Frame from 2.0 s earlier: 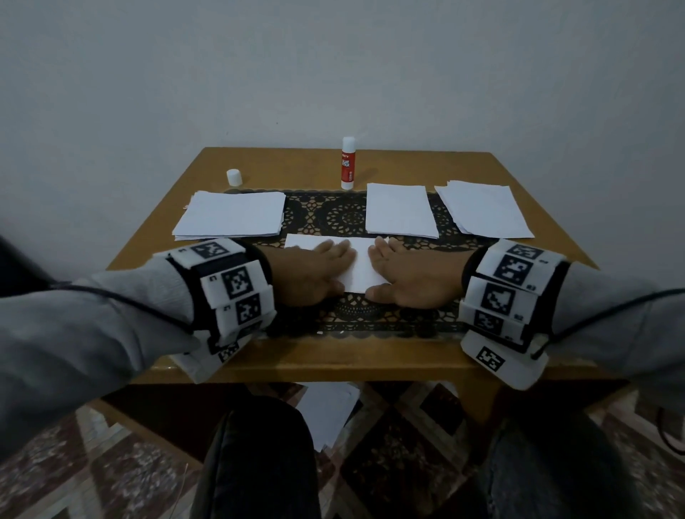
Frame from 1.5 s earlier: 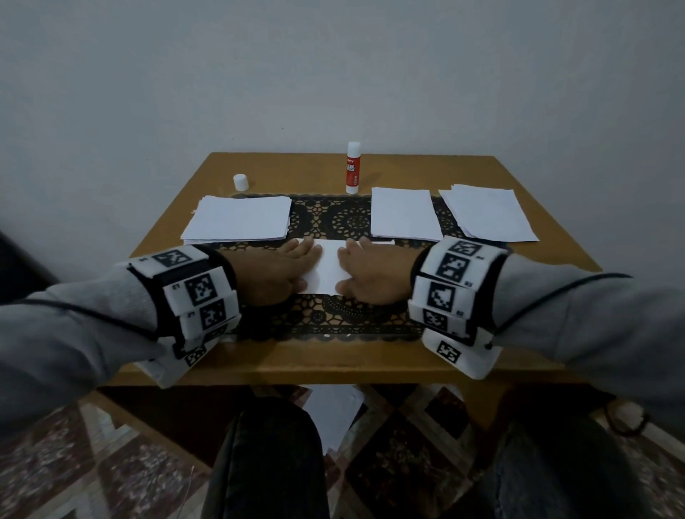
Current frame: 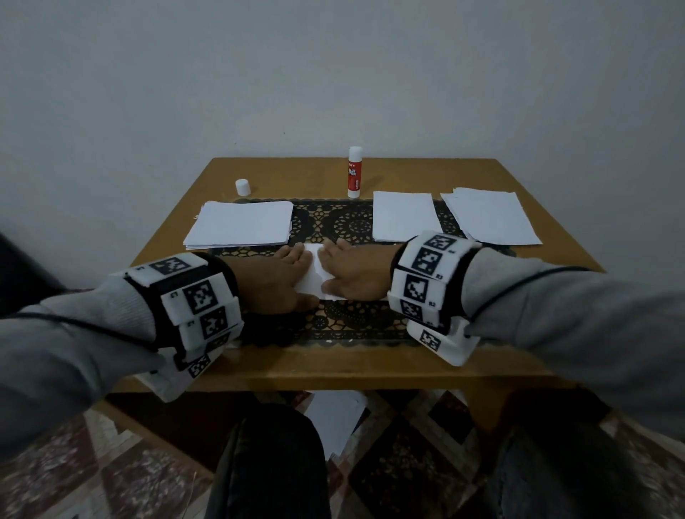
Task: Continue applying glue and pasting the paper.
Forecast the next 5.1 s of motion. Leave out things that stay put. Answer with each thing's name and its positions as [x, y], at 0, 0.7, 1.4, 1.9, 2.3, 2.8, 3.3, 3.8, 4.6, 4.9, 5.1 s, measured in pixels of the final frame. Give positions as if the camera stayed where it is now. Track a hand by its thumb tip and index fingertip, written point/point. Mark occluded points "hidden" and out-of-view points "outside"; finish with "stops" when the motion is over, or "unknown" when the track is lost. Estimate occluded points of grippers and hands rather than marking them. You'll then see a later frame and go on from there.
white glued paper sheet: [314, 273] [344, 270] [337, 267] [277, 191] [232, 215] [241, 218] stops
white paper sheet: [405, 215] [405, 215] [405, 215] [405, 215] [405, 215] [405, 215] [405, 215] [405, 215] [411, 205] [406, 189] [396, 186]
left hand: [319, 297]/[309, 248] [328, 280]/[323, 234] [306, 236]/[310, 230] [229, 178]/[227, 171] [200, 212]/[193, 190] [211, 223]/[203, 220] [372, 219]/[378, 208] [408, 234]/[411, 221] [381, 202]/[381, 206] [368, 197]/[373, 198] [348, 194]/[355, 194]
right hand: [326, 283]/[330, 247] [376, 289]/[391, 252] [381, 272]/[400, 261] [331, 216]/[332, 214] [285, 223]/[290, 226] [290, 219]/[298, 227] [427, 202]/[431, 213] [451, 203]/[459, 205] [446, 209]/[459, 212] [425, 226]/[451, 216] [423, 228]/[451, 222]

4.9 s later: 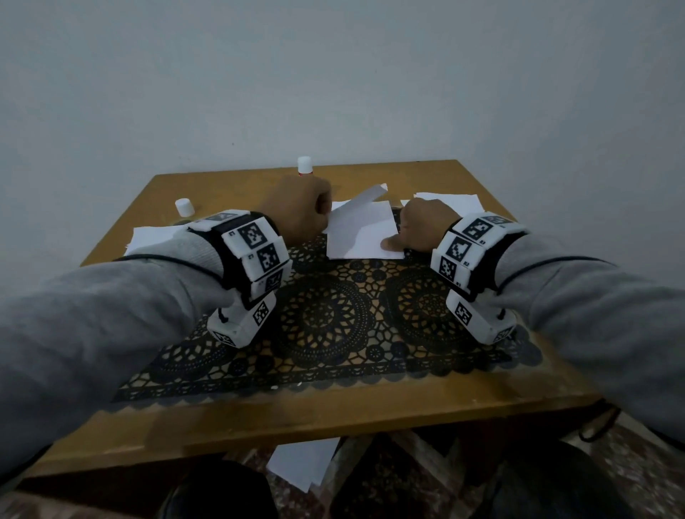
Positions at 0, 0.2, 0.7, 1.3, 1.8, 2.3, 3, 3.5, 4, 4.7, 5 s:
white paper sheet: [356, 202] [343, 201] [307, 295] [297, 314] stops
red and white glue stick: [305, 167] [305, 167] [305, 167] [305, 167] [305, 167] [306, 183] [304, 204] [253, 235] [246, 250] [254, 255] [277, 254]
left hand: [318, 212]/[324, 213] [294, 211]/[302, 211] [230, 276]/[247, 288] [211, 286]/[255, 289] [271, 323]/[280, 297] [268, 312]/[281, 299] [265, 348]/[279, 304] [279, 371]/[276, 306] [280, 379]/[277, 305] [282, 375]/[279, 306] [282, 374]/[279, 306]
right hand: [384, 238]/[409, 227] [382, 240]/[410, 233] [380, 243]/[413, 235] [381, 243]/[413, 234] [344, 203]/[368, 202] [291, 198]/[306, 192] [293, 201]/[302, 194] [236, 233]/[260, 208] [231, 251]/[247, 238] [236, 258]/[240, 239] [261, 258]/[263, 241]

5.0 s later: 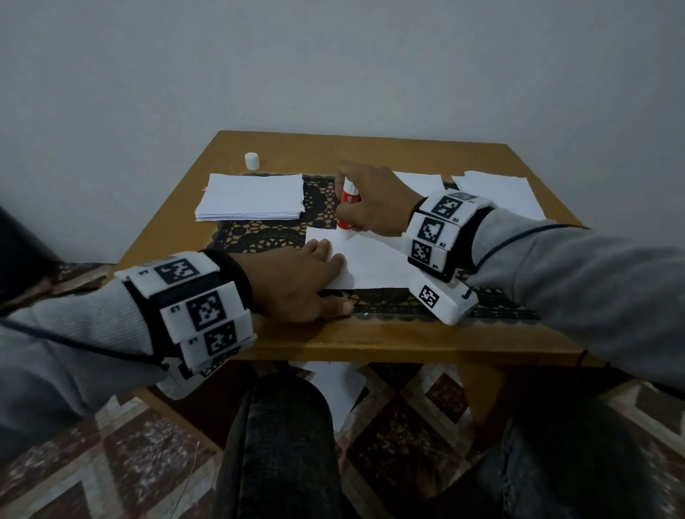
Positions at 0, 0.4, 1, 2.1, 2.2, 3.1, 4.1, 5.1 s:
white paper sheet: [360, 259] [360, 259] [360, 259] [360, 259] [360, 259] [360, 261] [349, 258] [349, 272]
red and white glue stick: [348, 205] [389, 207] [419, 202] [413, 235] [414, 237] [448, 215] [429, 195] [390, 219]
left hand: [353, 303]/[345, 252] [350, 282]/[344, 260] [357, 276]/[386, 236] [350, 276]/[382, 236] [351, 276]/[383, 235] [352, 291]/[360, 218] [338, 243]/[356, 227] [345, 280]/[362, 239]
right hand: [334, 207]/[339, 192] [376, 206]/[382, 195] [403, 202]/[410, 189] [393, 236]/[402, 221] [396, 239]/[404, 225] [435, 204]/[443, 202] [417, 186]/[424, 184] [374, 219]/[380, 201]

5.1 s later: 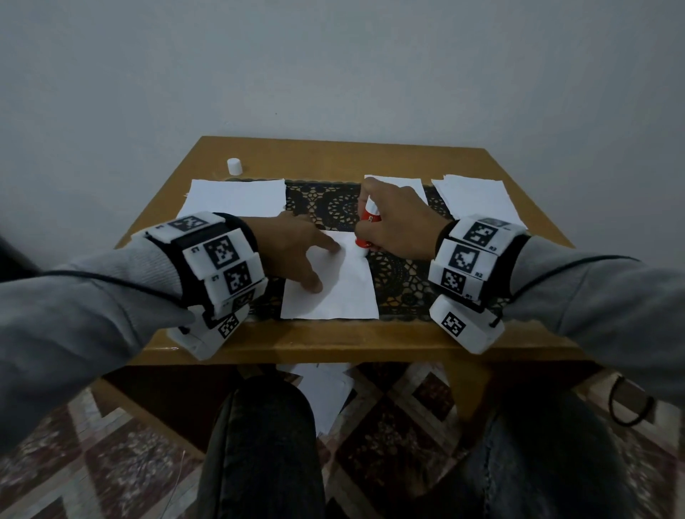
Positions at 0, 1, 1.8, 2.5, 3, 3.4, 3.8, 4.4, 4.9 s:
white paper sheet: [330, 274] [330, 274] [330, 274] [330, 270] [338, 248] [329, 252] [334, 243] [351, 259] [351, 265]
white paper sheet: [479, 200] [479, 200] [479, 200] [479, 200] [479, 200] [479, 200] [479, 200] [479, 200] [485, 187]
red and white glue stick: [368, 223] [365, 234] [376, 276] [416, 210] [384, 143] [342, 154] stops
left hand: [326, 283]/[343, 243] [336, 285]/[348, 242] [336, 285]/[342, 227] [336, 260]/[333, 229] [311, 220]/[323, 221] [301, 232]/[310, 240] [307, 250]/[306, 245] [310, 247]/[298, 249] [299, 214]/[286, 233]
right hand: [353, 223]/[359, 205] [349, 237]/[355, 219] [357, 269]/[365, 261] [411, 206]/[427, 204] [374, 150]/[380, 143] [338, 168]/[347, 155] [339, 160]/[354, 148] [466, 229]/[475, 208] [483, 199]/[491, 204]

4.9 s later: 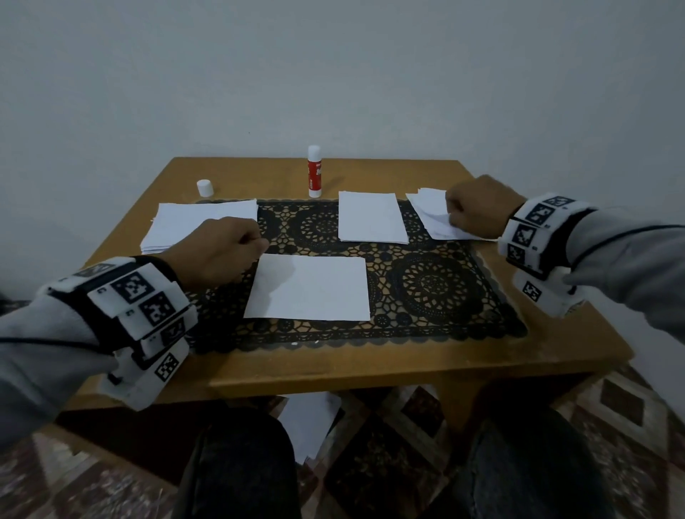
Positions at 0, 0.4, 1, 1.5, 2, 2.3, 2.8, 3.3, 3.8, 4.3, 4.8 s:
white paper sheet: [441, 210] [430, 185] [309, 249] [303, 278] [300, 290] [302, 290] stops
left hand: [267, 237]/[253, 257] [262, 237]/[255, 254] [261, 206]/[247, 229] [263, 248]/[249, 271] [261, 265]/[242, 277] [261, 266]/[243, 277] [284, 294]/[284, 245] [274, 291]/[284, 241] [275, 291]/[284, 243] [310, 308]/[319, 266] [327, 382]/[315, 311]
right hand: [455, 213]/[463, 217] [451, 158]/[455, 159] [367, 218]/[372, 219] [357, 274]/[369, 281] [354, 288]/[369, 292] [355, 289]/[369, 292] [345, 284]/[364, 272] [285, 345]/[291, 281] [334, 298]/[335, 256] [346, 297]/[347, 255] [344, 299]/[346, 256]

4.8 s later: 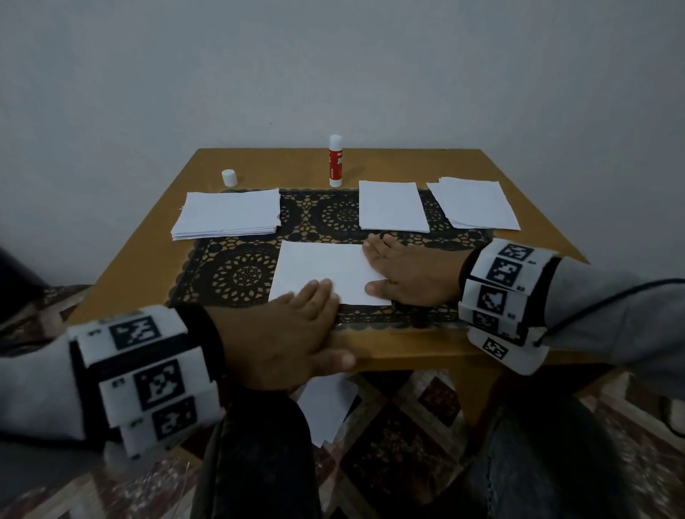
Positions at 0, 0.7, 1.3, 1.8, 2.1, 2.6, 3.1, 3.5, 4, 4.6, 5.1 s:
left hand: [351, 361]/[338, 296] [314, 289]/[316, 244] [304, 289]/[303, 236] [325, 288]/[336, 249] [303, 289]/[321, 245] [309, 291]/[317, 244] [304, 277]/[300, 233] [310, 282]/[295, 240] [313, 283]/[303, 239] [315, 282]/[309, 231] [286, 213]/[296, 214]
right hand: [366, 286]/[367, 244] [364, 287]/[367, 243] [331, 293]/[332, 244] [359, 294]/[359, 240] [362, 288]/[364, 237] [362, 298]/[364, 239] [361, 283]/[381, 254] [364, 286]/[380, 248] [363, 288]/[366, 232] [369, 274]/[349, 237] [366, 245]/[373, 230]

